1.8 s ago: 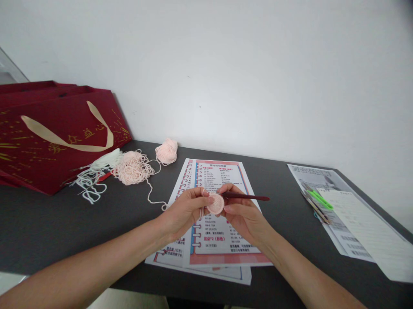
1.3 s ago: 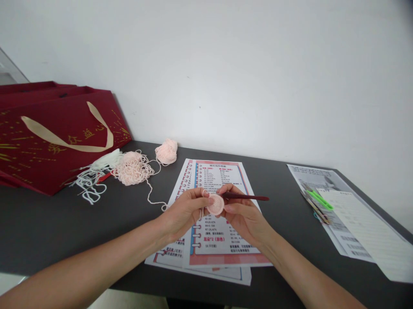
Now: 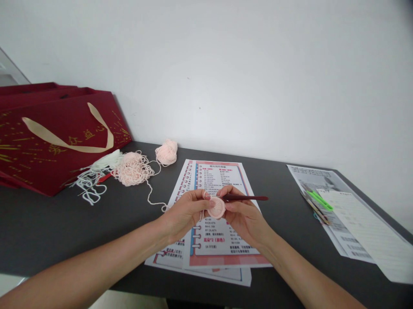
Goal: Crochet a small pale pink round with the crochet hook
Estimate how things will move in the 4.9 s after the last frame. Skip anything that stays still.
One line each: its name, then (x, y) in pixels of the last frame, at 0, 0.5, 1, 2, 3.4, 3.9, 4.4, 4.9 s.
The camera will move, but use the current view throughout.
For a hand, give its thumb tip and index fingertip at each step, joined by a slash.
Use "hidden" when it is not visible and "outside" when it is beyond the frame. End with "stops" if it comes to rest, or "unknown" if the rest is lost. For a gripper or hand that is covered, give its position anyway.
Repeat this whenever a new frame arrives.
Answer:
dark red crochet hook: (239, 198) (238, 199) (238, 198) (236, 201) (238, 202) (240, 201) (243, 202) (256, 198)
small pale pink crocheted round: (217, 208) (217, 209) (217, 210) (218, 214) (218, 216) (217, 215) (217, 213) (216, 210)
left hand: (218, 202)/(211, 200) (219, 203)/(211, 202) (220, 204)/(211, 203) (223, 209)/(211, 206) (224, 210)/(214, 208) (222, 208)/(218, 206) (222, 207)/(218, 203) (221, 204)/(218, 201)
right hand: (226, 205)/(225, 196) (226, 205)/(225, 197) (226, 206)/(225, 197) (224, 206)/(224, 201) (220, 208)/(224, 202) (220, 206)/(225, 201) (221, 205)/(226, 201) (234, 197)/(238, 200)

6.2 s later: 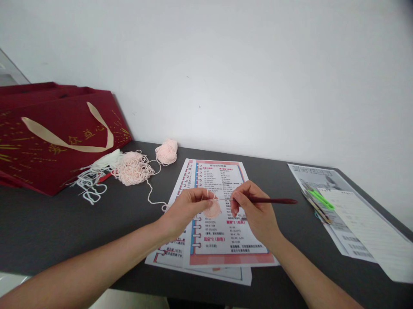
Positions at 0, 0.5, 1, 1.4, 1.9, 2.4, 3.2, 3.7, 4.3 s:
dark red crochet hook: (258, 200) (258, 216) (240, 196) (240, 196) (241, 192) (242, 191) (235, 202) stops
small pale pink crocheted round: (212, 208) (206, 204) (217, 209) (217, 213) (220, 219) (219, 220) (215, 212) (217, 215) (217, 218)
left hand: (217, 203)/(217, 201) (216, 196)/(212, 199) (220, 205)/(219, 200) (219, 209)/(215, 194) (226, 213)/(222, 213) (223, 212)/(220, 212) (217, 196)/(216, 203) (213, 189)/(210, 201) (207, 187)/(207, 196)
right hand: (233, 191)/(237, 201) (228, 205)/(231, 209) (221, 193)/(220, 201) (218, 202)/(222, 206) (224, 193)/(231, 202) (226, 188)/(232, 199) (214, 205)/(222, 214) (216, 208)/(225, 216) (215, 209)/(223, 218)

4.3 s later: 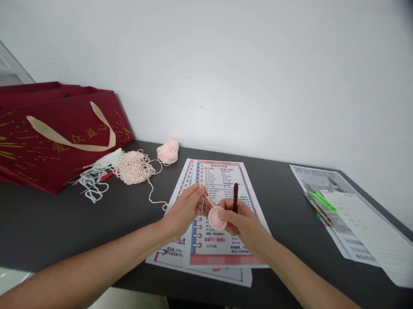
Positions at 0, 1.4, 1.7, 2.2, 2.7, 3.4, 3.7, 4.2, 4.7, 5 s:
dark red crochet hook: (236, 203) (235, 205) (236, 205) (246, 198) (253, 195) (263, 214) (262, 214) (261, 213) (244, 200) (242, 204)
small pale pink crocheted round: (217, 218) (216, 220) (217, 221) (224, 200) (213, 202) (213, 202) (213, 202) (213, 202) (215, 204) (217, 206)
left hand: (208, 187)/(208, 196) (205, 190)/(208, 198) (206, 193)/(209, 201) (204, 186)/(198, 182) (218, 197)/(215, 186) (215, 194)/(218, 191) (215, 193)/(218, 191) (216, 195)/(218, 193) (218, 197)/(214, 189) (218, 201)/(212, 190)
right hand: (216, 210)/(224, 218) (215, 214)/(220, 220) (216, 215)/(221, 220) (225, 195)/(232, 204) (237, 187)/(245, 207) (242, 196)/(240, 207) (242, 196)/(240, 208) (240, 197)/(238, 208) (237, 189)/(236, 198) (234, 192)/(226, 196)

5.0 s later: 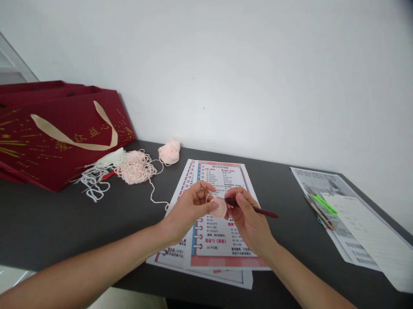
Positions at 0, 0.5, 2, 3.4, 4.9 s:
dark red crochet hook: (244, 206) (245, 199) (257, 218) (250, 217) (254, 202)
small pale pink crocheted round: (219, 208) (232, 206) (243, 240) (219, 210) (216, 217)
left hand: (220, 202)/(214, 192) (215, 193)/(217, 219) (192, 149)/(213, 149) (226, 203)/(224, 186) (225, 213)/(222, 190)
right hand: (236, 194)/(228, 198) (237, 197)/(236, 193) (245, 226)/(241, 222) (231, 208)/(230, 204) (236, 201)/(243, 205)

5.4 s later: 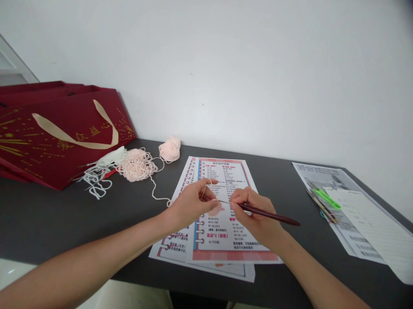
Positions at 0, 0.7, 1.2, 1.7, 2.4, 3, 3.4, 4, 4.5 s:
dark red crochet hook: (254, 210) (234, 240) (237, 233) (236, 229) (246, 216) (253, 196) (244, 194) (235, 237) (252, 198)
small pale pink crocheted round: (214, 207) (212, 202) (216, 205) (214, 202) (208, 195) (212, 197) (216, 202) (216, 208) (211, 200)
left hand: (220, 202)/(219, 183) (217, 195)/(215, 181) (223, 197)/(219, 179) (221, 194)/(215, 175) (214, 189)/(216, 173) (216, 192)/(214, 196) (221, 196)/(222, 179) (225, 202)/(224, 182) (218, 192)/(221, 177)
right hand: (233, 204)/(236, 210) (222, 217)/(215, 222) (226, 213)/(220, 217) (223, 210)/(219, 217) (229, 204)/(228, 205) (235, 193)/(238, 197) (231, 189)/(237, 196) (222, 211)/(217, 216) (235, 192)/(237, 196)

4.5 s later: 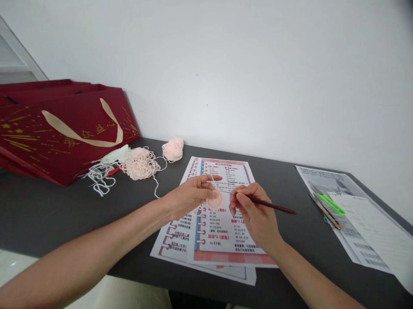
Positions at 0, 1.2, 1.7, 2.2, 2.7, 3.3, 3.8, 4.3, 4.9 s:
dark red crochet hook: (256, 201) (260, 206) (260, 207) (258, 209) (259, 208) (261, 205) (254, 226) (243, 235) (236, 241)
small pale pink crocheted round: (214, 201) (207, 209) (206, 210) (209, 209) (218, 205) (217, 202) (215, 201) (215, 205) (217, 205)
left hand: (221, 194)/(224, 178) (211, 207)/(226, 193) (210, 207)/(226, 195) (217, 205)/(228, 190) (225, 200)/(227, 182) (225, 196)/(223, 179) (221, 195)/(222, 189) (220, 198)/(222, 182) (225, 197)/(221, 179)
right hand: (238, 194)/(241, 197) (240, 208)/(243, 206) (240, 210)/(243, 208) (238, 204)/(244, 205) (234, 201)/(234, 199) (235, 201)/(236, 199) (230, 210)/(227, 210) (226, 213)/(219, 216) (226, 214)/(217, 213)

